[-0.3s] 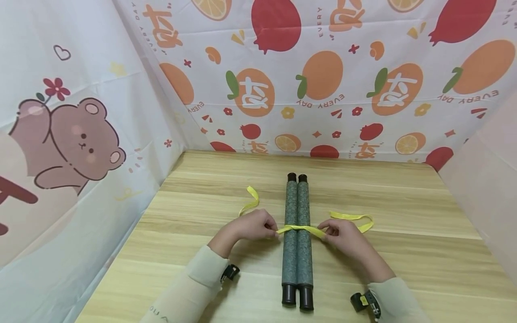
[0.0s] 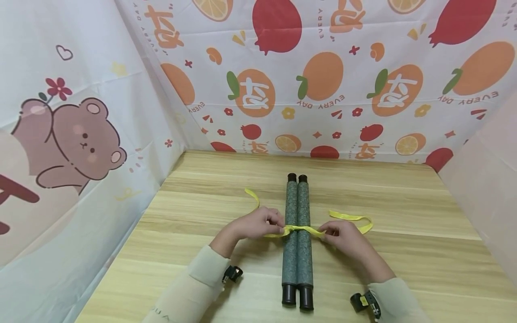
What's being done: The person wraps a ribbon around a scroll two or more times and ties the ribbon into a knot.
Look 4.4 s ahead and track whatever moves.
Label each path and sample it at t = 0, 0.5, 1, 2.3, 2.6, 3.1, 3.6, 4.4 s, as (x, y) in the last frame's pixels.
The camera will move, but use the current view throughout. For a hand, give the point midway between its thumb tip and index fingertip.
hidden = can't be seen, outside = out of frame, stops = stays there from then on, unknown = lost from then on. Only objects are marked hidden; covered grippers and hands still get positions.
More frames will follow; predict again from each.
left hand: (271, 234) (277, 223) (274, 215) (255, 247) (256, 239) (273, 222) (279, 212) (280, 220)
right hand: (306, 236) (307, 236) (307, 235) (307, 236) (309, 235) (308, 237) (316, 250) (312, 191)

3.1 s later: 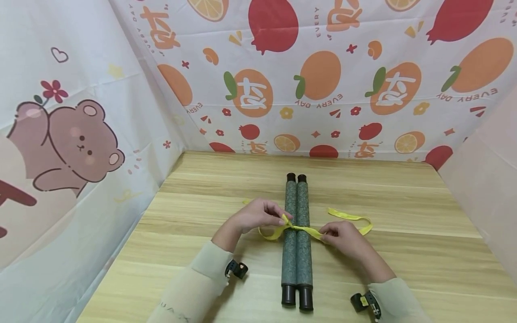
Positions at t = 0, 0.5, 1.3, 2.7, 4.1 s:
yellow ribbon: (300, 228) (300, 228) (300, 227) (295, 224) (291, 222)
left hand: (272, 223) (278, 213) (279, 220) (280, 203) (245, 220)
right hand: (307, 237) (315, 250) (311, 191) (279, 209) (280, 211)

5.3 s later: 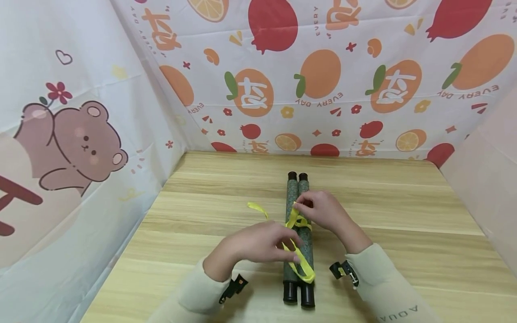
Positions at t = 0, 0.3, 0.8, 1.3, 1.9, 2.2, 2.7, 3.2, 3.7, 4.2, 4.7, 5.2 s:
left hand: (287, 255) (279, 218) (284, 212) (282, 211) (276, 210) stops
right hand: (282, 208) (282, 209) (281, 209) (285, 234) (286, 250) (291, 247) (298, 229) (293, 226) (289, 224) (287, 222) (290, 223) (285, 216)

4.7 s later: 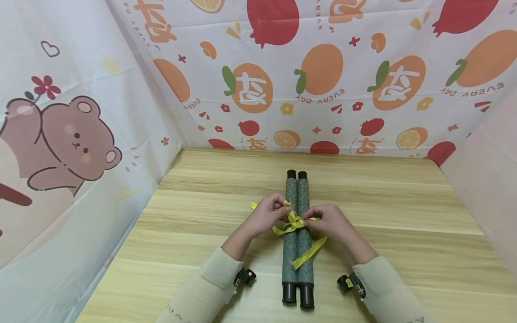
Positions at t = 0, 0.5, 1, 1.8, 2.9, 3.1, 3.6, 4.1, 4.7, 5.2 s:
left hand: (276, 210) (277, 212) (279, 213) (278, 215) (275, 215) (273, 214) (272, 213) (269, 212) (265, 214) (262, 216)
right hand: (290, 223) (284, 215) (286, 221) (286, 216) (286, 216) (288, 217) (292, 216) (297, 213) (304, 218) (311, 215)

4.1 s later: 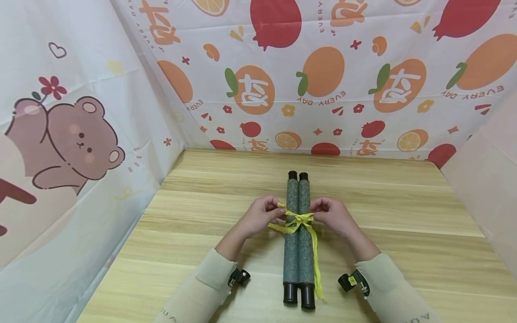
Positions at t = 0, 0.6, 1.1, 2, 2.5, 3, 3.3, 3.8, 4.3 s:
left hand: (271, 212) (267, 215) (263, 216) (261, 218) (259, 220) (258, 220) (257, 219) (257, 217) (262, 205)
right hand: (298, 214) (305, 219) (312, 216) (319, 220) (322, 224) (324, 226) (324, 225) (324, 220) (319, 203)

